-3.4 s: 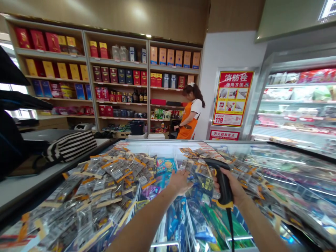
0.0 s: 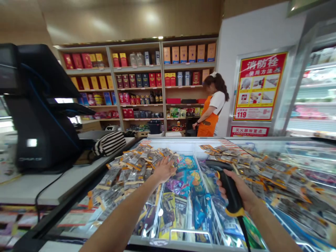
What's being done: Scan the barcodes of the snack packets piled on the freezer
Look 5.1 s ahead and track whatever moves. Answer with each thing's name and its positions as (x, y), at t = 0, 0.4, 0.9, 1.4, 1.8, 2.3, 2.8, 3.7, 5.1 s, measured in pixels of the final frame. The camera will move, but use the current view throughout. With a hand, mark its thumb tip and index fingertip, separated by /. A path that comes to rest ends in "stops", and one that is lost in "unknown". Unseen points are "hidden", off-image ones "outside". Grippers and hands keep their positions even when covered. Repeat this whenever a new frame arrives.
black and yellow barcode scanner: (229, 186) (188, 173) (167, 173) (168, 171) (168, 176) (160, 175) (157, 183) (153, 181) (152, 180)
clear snack packet with orange edges: hidden (206, 147) (206, 147) (212, 148) (213, 157) (198, 167) (205, 159) (200, 157) (194, 157)
left hand: (175, 169)/(174, 163) (178, 170)/(185, 172) (166, 163)/(174, 168) (167, 169)/(174, 172) (168, 168)/(173, 175) (161, 164)/(168, 172) (162, 171)/(168, 179) (156, 166)/(163, 172) (154, 164)/(161, 173)
right hand: (223, 172)/(218, 176) (184, 162)/(183, 165) (182, 157)/(182, 159) (205, 151)/(205, 149) (213, 158)/(212, 163) (199, 172)/(203, 169) (209, 161)/(209, 160) (202, 159)/(204, 157) (197, 160)/(199, 158)

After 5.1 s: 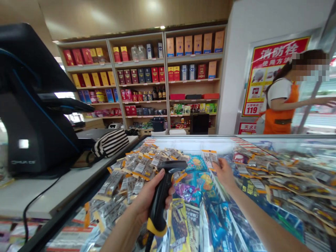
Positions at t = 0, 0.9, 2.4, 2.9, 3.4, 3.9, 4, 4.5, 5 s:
black and yellow barcode scanner: (163, 193) (168, 176) (147, 169) (158, 175) (162, 176) (168, 181) (169, 182) (172, 183) (171, 187)
clear snack packet with orange edges: (210, 160) (215, 158) (181, 156) hidden hidden hidden hidden hidden hidden
left hand: (164, 171)/(174, 183) (171, 164)/(177, 173) (153, 155)/(153, 164) (164, 160)/(165, 168) (168, 162)/(171, 170) (173, 165)/(177, 174) (175, 166)/(178, 175) (179, 168)/(182, 177) (176, 169)/(184, 179)
right hand: (213, 162)/(214, 160) (219, 160)/(220, 159) (186, 155)/(185, 155) (221, 162)/(225, 157) (223, 170)/(227, 168) (226, 173)/(227, 169) (220, 171)/(219, 172) (224, 172)/(230, 172) (218, 169)/(222, 161)

